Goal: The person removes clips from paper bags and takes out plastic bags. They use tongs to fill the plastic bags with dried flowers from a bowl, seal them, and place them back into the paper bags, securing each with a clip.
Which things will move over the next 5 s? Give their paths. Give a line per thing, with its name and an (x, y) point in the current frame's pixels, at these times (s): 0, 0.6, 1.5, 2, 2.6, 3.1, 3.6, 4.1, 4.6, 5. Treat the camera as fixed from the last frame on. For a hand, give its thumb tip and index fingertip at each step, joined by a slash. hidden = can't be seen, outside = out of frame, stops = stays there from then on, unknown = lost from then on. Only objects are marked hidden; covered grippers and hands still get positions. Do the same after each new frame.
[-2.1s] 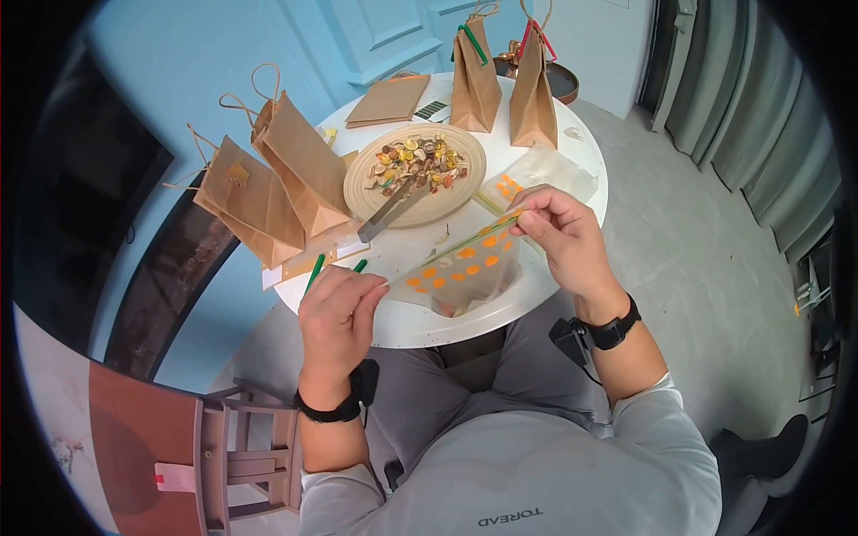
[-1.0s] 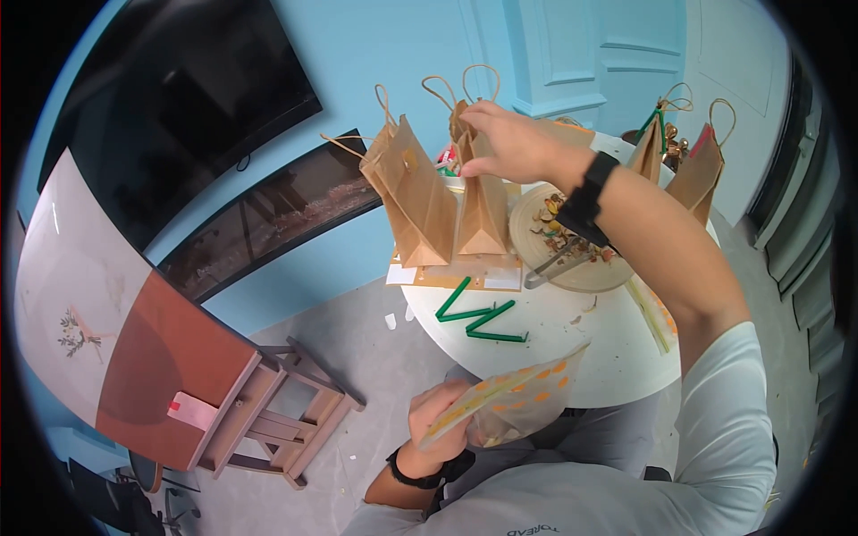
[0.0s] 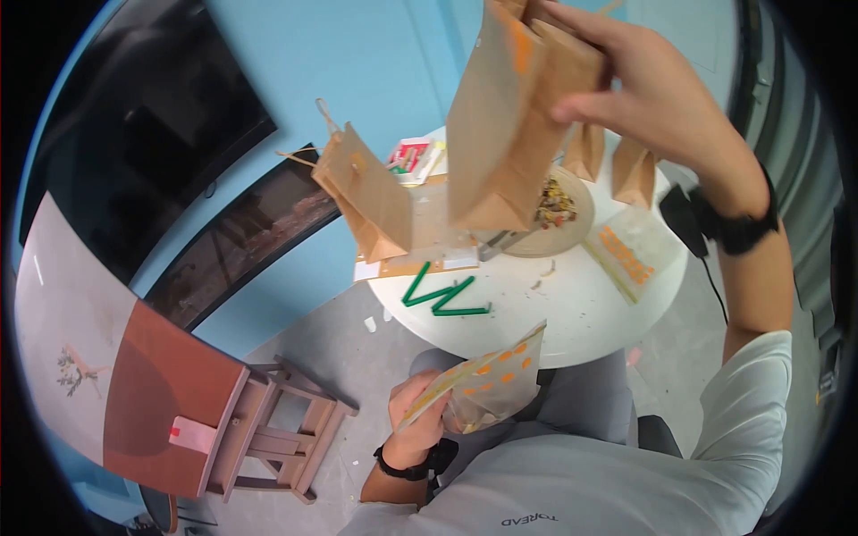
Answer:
filled zip bag with orange dots: (485, 386) (551, 384) (555, 311) (562, 295) (594, 329) (587, 302) (601, 300) (616, 298) hidden hidden
brown paper bag with orange trim: (509, 118) (624, 268) (633, 285) (642, 283) (642, 282) (635, 270) (616, 273) (620, 278) (623, 265) (630, 262)
left hand: (445, 387)/(448, 380) (507, 376)/(515, 362) (560, 324)/(551, 288) (535, 306)/(547, 282) (565, 312)/(590, 302) (601, 300)/(612, 286) (623, 271)/(636, 263) (585, 342)/(588, 322) (579, 322)/(587, 312) (556, 317)/(555, 309)
right hand: (559, 102)/(536, 23) (688, 313)/(673, 288) (663, 328)/(656, 312) (667, 326)/(644, 279) (663, 340)/(637, 281) (651, 350)/(623, 294) (657, 341)/(621, 286) (669, 325)/(638, 270) (639, 364)/(618, 329) (658, 322)/(657, 306)

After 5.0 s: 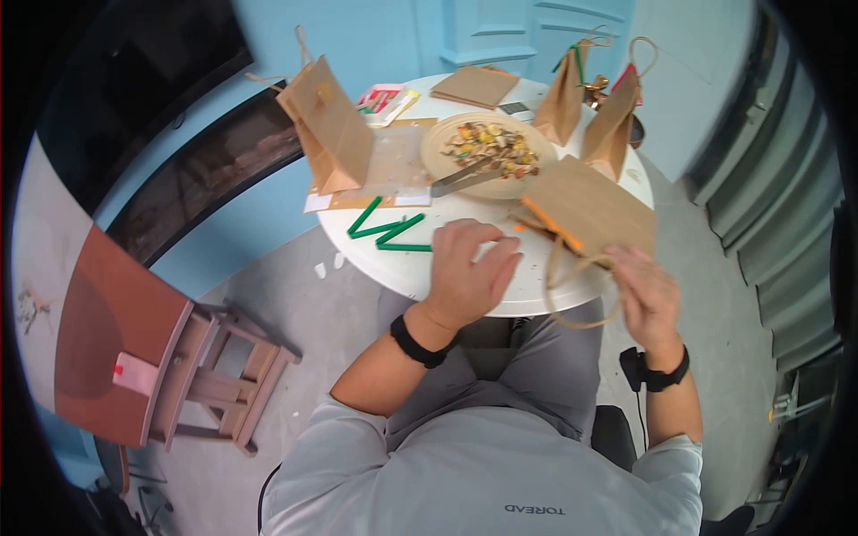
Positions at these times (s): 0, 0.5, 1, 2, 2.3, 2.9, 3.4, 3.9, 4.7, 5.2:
brown paper bag with orange trim: (590, 217) (616, 191) (584, 205) (555, 222) (446, 57) (402, 64) (417, 61) (420, 78) stops
green sealing clip: (366, 224) (369, 222) (418, 165) (553, 199) (368, 4) (388, 29) (410, 28) (412, 52) stops
left hand: (503, 253)/(502, 242) (396, 253)/(395, 244) (402, 195)/(401, 182) (536, 198)/(540, 159) (388, 0)/outside (389, 24)/(366, 21) (410, 24)/(391, 19) (416, 41)/(389, 37) (489, 314)/(491, 289) (550, 289)/(559, 245)
right hand: (616, 276)/(615, 256) (688, 172)/(692, 161) (655, 172)/(654, 156) (619, 181)/(621, 153) (593, 233)/(601, 206) (567, 259)/(571, 252) (568, 258)/(571, 250) (567, 258)/(570, 249) (568, 251)/(569, 250) (570, 255)/(568, 256)

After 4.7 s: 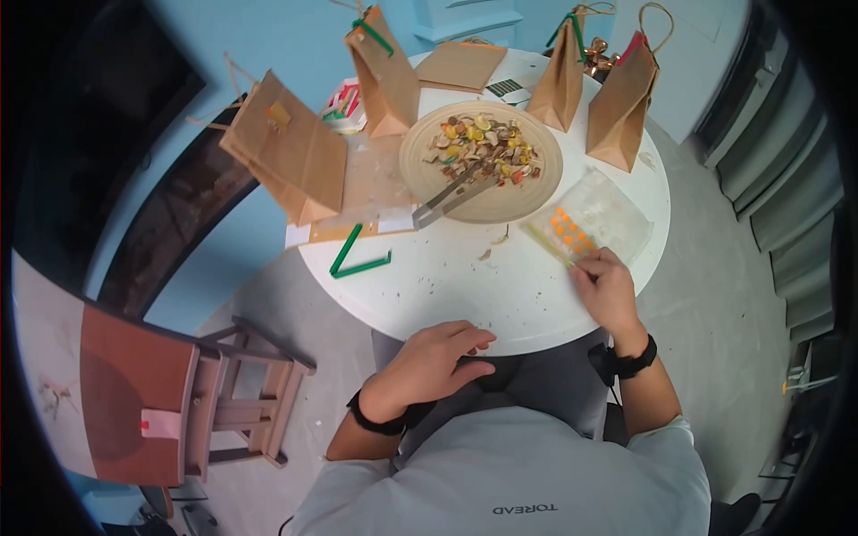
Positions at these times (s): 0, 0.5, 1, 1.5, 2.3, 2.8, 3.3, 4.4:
clear zip bag with orange dots: (590, 224) (586, 242) (581, 246) (562, 231) (561, 224) (543, 202) (565, 170) (564, 173)
metal tongs: (450, 196) (450, 196) (450, 196) (450, 196) (450, 196) (450, 196) (450, 196) (461, 216)
left hand: (489, 370)/(491, 342) (556, 335)/(567, 286) (529, 312)/(527, 299) (546, 291)/(554, 279) (538, 269)/(549, 262) (531, 255)/(535, 252) (485, 212)/(483, 177) (444, 233)/(440, 213)
right hand: (578, 273)/(578, 270) (580, 290)/(577, 290) (631, 260)/(633, 262) (584, 265)/(590, 269) (609, 233)/(598, 204) (578, 237)/(561, 222) (596, 169)/(594, 171) (595, 194)/(595, 191)

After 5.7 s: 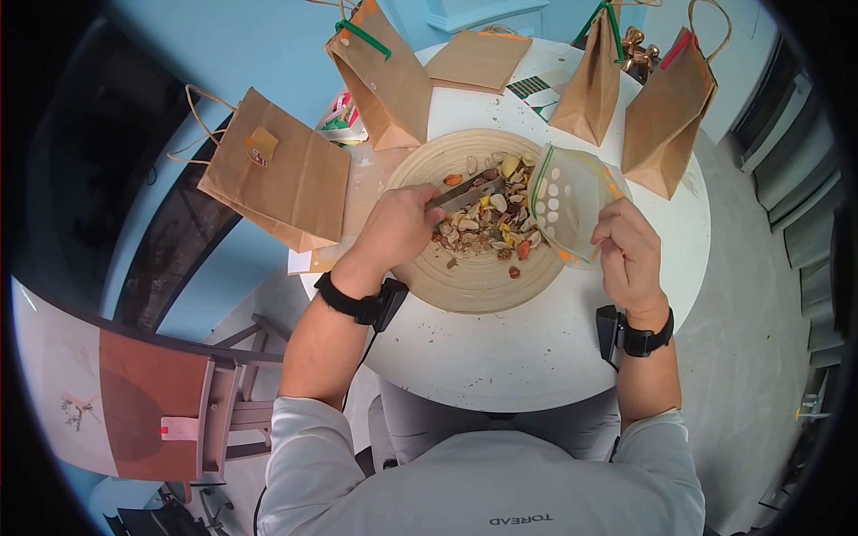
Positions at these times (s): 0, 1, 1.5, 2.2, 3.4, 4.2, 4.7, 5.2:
clear zip bag with orange dots: (576, 200) (598, 195) (593, 201) (586, 209) (581, 211) (592, 211) (581, 211) (580, 211)
metal tongs: (463, 194) (474, 195) (476, 204) (479, 216) (452, 230) (505, 218) (391, 209) (438, 228)
left hand: (438, 212)/(436, 200) (455, 230)/(453, 199) (460, 238)/(459, 214) (450, 239)/(451, 220) (425, 249)/(423, 225) (470, 242)/(476, 216) (375, 243)/(366, 231) (418, 252)/(414, 236)

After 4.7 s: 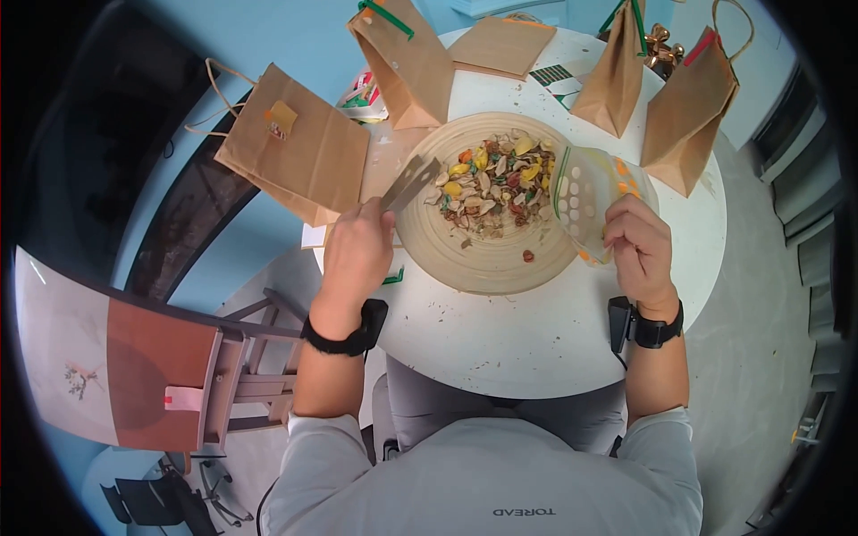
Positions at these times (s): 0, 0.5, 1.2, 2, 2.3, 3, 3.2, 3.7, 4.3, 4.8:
clear zip bag with orange dots: (598, 197) (597, 197) (597, 198) (601, 193) (599, 192) (601, 197) (603, 197) (601, 198) (609, 196) (623, 186)
metal tongs: (408, 185) (454, 206) (479, 195) (465, 212) (483, 204) (478, 210) (454, 224) (467, 211) (529, 199) (457, 151)
left hand: (390, 217)/(382, 205) (432, 230)/(430, 213) (449, 221)/(451, 199) (450, 241)/(456, 212) (456, 227)/(456, 204) (447, 238)/(449, 209) (427, 248)/(427, 219) (436, 234)/(436, 216) (507, 216)/(508, 190) (434, 173)/(430, 157)
right hand: (624, 242)/(614, 244) (621, 241)/(610, 244) (621, 241)/(610, 243) (629, 236)/(619, 238) (626, 236)/(616, 238) (623, 238)/(614, 240) (622, 239)/(614, 241) (620, 239)/(611, 241) (622, 240)/(613, 240) (649, 229)/(641, 229)

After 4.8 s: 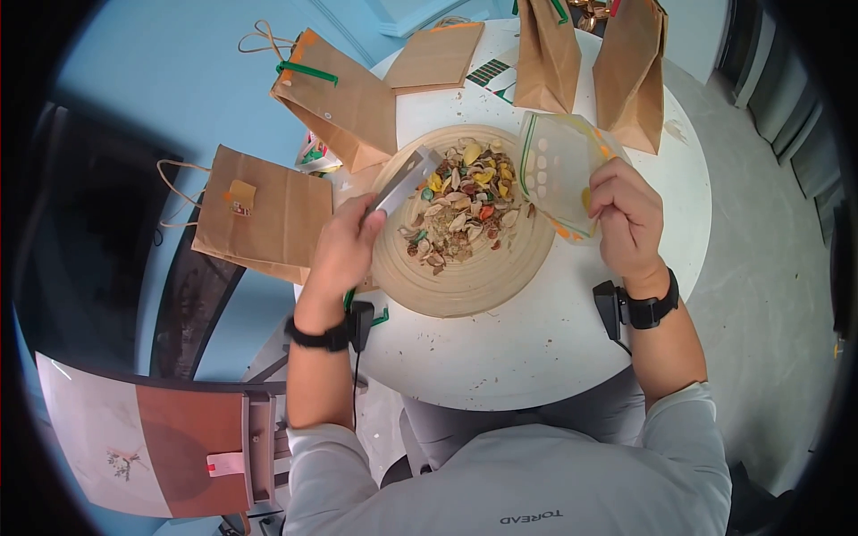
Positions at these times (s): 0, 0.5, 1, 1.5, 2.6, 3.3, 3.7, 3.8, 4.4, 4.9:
clear zip bag with orange dots: (567, 172) (567, 169) (570, 170) (565, 174) (567, 182) (544, 185) (543, 188) (543, 190) (544, 189) (534, 194)
metal tongs: (402, 184) (451, 179) (476, 241) (465, 215) (438, 215) (437, 222) (443, 214) (457, 213) (398, 201) (438, 228)
left hand: (384, 213)/(380, 197) (428, 195)/(429, 184) (439, 257)/(447, 224) (434, 240)/(436, 216) (418, 256)/(414, 228) (412, 247)/(409, 229) (416, 248)/(412, 225) (428, 248)/(426, 223) (380, 225)/(377, 225) (417, 247)/(413, 233)
right hand: (609, 209)/(598, 212) (606, 208)/(597, 212) (607, 206)/(599, 213) (601, 210)/(593, 216) (587, 216)/(581, 220) (590, 223)/(577, 226) (587, 226)/(571, 231) (586, 229)/(569, 234) (592, 226)/(583, 230) (584, 230)/(572, 236)

